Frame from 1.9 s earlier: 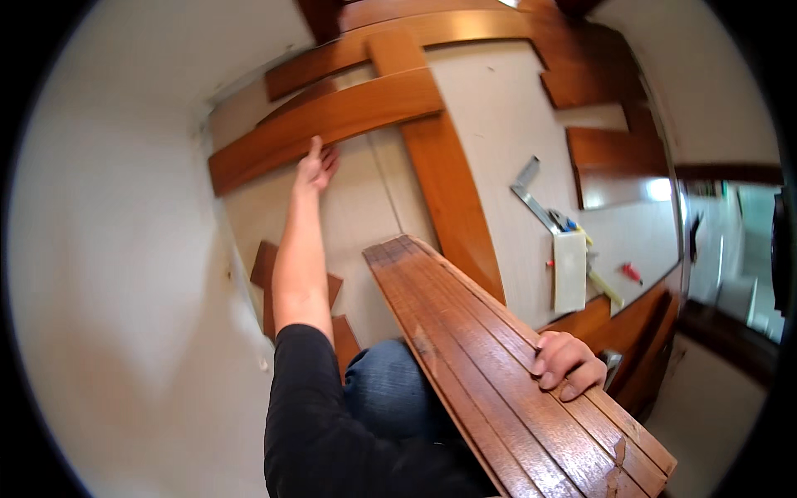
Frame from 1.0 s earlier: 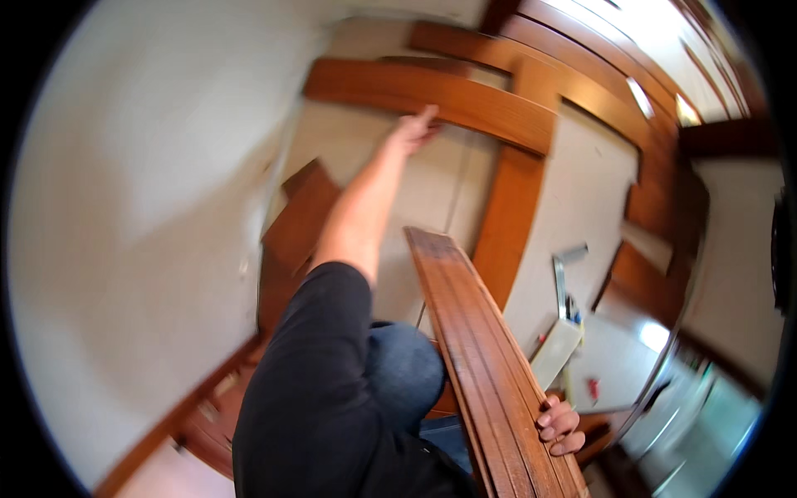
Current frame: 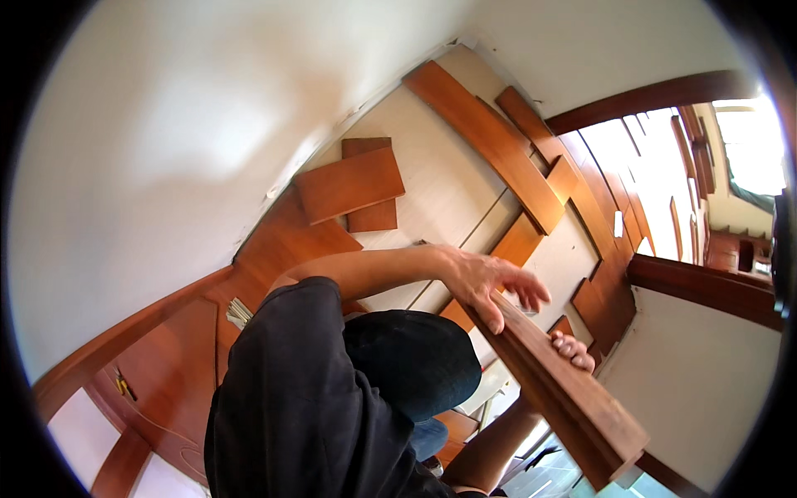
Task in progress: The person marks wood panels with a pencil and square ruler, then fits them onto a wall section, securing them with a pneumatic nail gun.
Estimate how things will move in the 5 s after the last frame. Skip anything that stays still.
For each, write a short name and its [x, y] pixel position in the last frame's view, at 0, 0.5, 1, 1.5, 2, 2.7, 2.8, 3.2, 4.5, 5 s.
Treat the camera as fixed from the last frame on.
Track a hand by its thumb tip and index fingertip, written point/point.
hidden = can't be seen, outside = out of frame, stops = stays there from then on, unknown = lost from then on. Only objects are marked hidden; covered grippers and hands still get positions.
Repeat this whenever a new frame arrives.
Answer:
medium wood plank with grooved back: [542, 367] [567, 280] [477, 68] [467, 34] [440, 45] [432, 38] [430, 35] [415, 70] stops
medium glossy wood plank: [488, 139] [488, 139] [488, 139] [488, 139] [488, 139] [488, 139] [488, 139] [488, 139] [530, 177] [533, 176]
long glossy wood plank: [517, 243] [517, 243] [517, 243] [517, 243] [517, 243] [517, 243] [517, 243] [517, 243] [507, 264] [553, 286]
left hand: [491, 344]/[544, 305] [534, 291]/[545, 254] [502, 91]/[465, 61] [483, 48]/[437, 27] [450, 32]/[403, 4] [434, 44]/[402, 18] [434, 51]/[405, 25] [449, 181]/[441, 168] [504, 159]/[502, 156] [510, 156]/[509, 156]
right hand: [578, 375]/[573, 363] [529, 363]/[557, 336] [477, 421]/[488, 415] [450, 424]/[464, 421] [429, 425]/[442, 423] [429, 423]/[440, 422] [429, 422]/[439, 421] [426, 414]/[438, 412] [470, 263]/[510, 277] [521, 284]/[547, 298]

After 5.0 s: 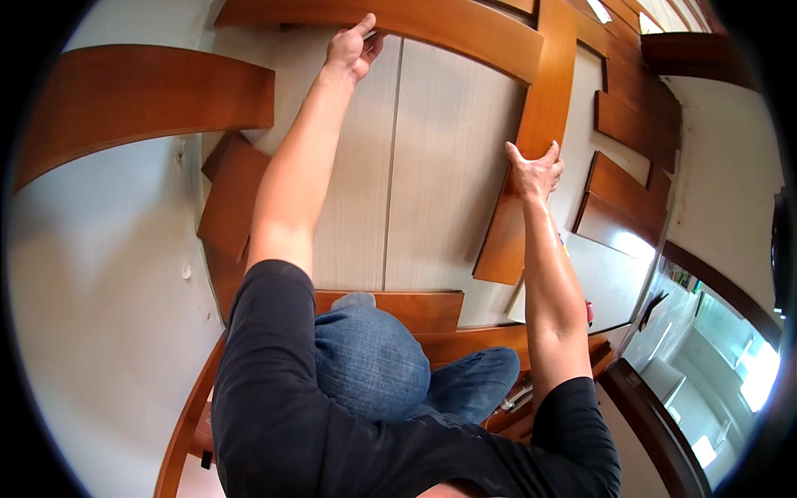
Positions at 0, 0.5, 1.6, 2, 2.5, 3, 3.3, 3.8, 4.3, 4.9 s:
medium glossy wood plank: [392, 12] [484, 54] [432, 70] stops
long glossy wood plank: [543, 124] [540, 124] [497, 169] stops
silver pneumatic nail gun: [517, 398] [517, 398] [517, 398] [517, 398] [519, 384] [543, 379] [513, 383] [408, 324] [399, 315] [440, 320]
left hand: [357, 15]/[360, 15] [358, 22]/[365, 30] [269, 350]/[269, 341] [232, 376]/[231, 370] [217, 405]/[216, 399] [291, 348]/[292, 339] [324, 308]/[330, 300] [320, 309]/[325, 303] stops
right hand: [502, 142]/[551, 137] [510, 151]/[553, 143] [490, 497]/outside [564, 377]/[591, 365] [512, 387]/[535, 389] [547, 373]/[557, 363] [520, 400]/[529, 376] [405, 353]/[407, 319] [392, 339]/[392, 314] [431, 344]/[433, 317]

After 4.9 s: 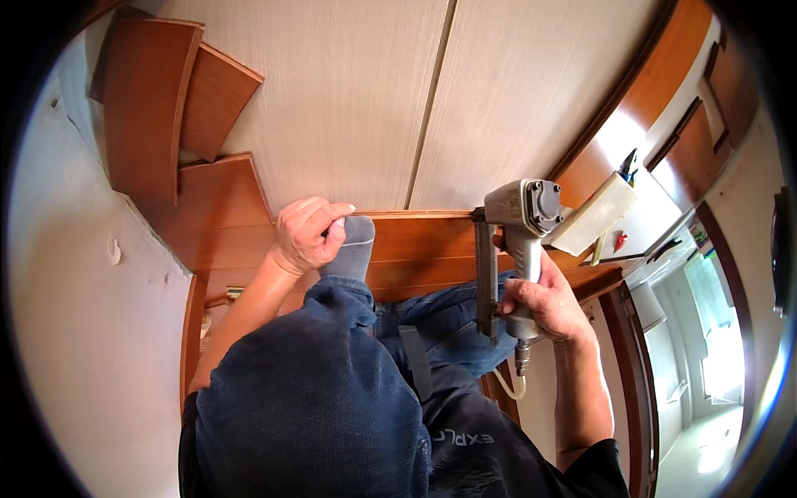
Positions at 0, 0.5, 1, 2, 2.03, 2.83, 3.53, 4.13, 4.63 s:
silver pneumatic nail gun: [517, 249] [542, 250] [549, 282] [463, 278] [462, 278] [456, 282] [533, 325] [505, 396] [490, 422]
short wood offcut: [147, 110] [147, 110] [147, 110] [147, 110] [147, 110] [147, 110] [147, 110] [211, 49] [286, 39]
left hand: [339, 219]/[347, 211] [444, 276]/[445, 270] [433, 267]/[438, 263] [420, 264]/[433, 258] [419, 264]/[432, 258] [413, 255]/[430, 251] [369, 131]/[384, 125] [231, 106]/[178, 28] [236, 73]/outside
right hand: [507, 288]/[504, 240] [528, 281]/[522, 242] [566, 305]/[550, 268] [535, 294]/[518, 264] [535, 294]/[518, 264] [518, 304]/[505, 276] [528, 311]/[525, 278] [522, 316]/[517, 297] [519, 320]/[515, 312]

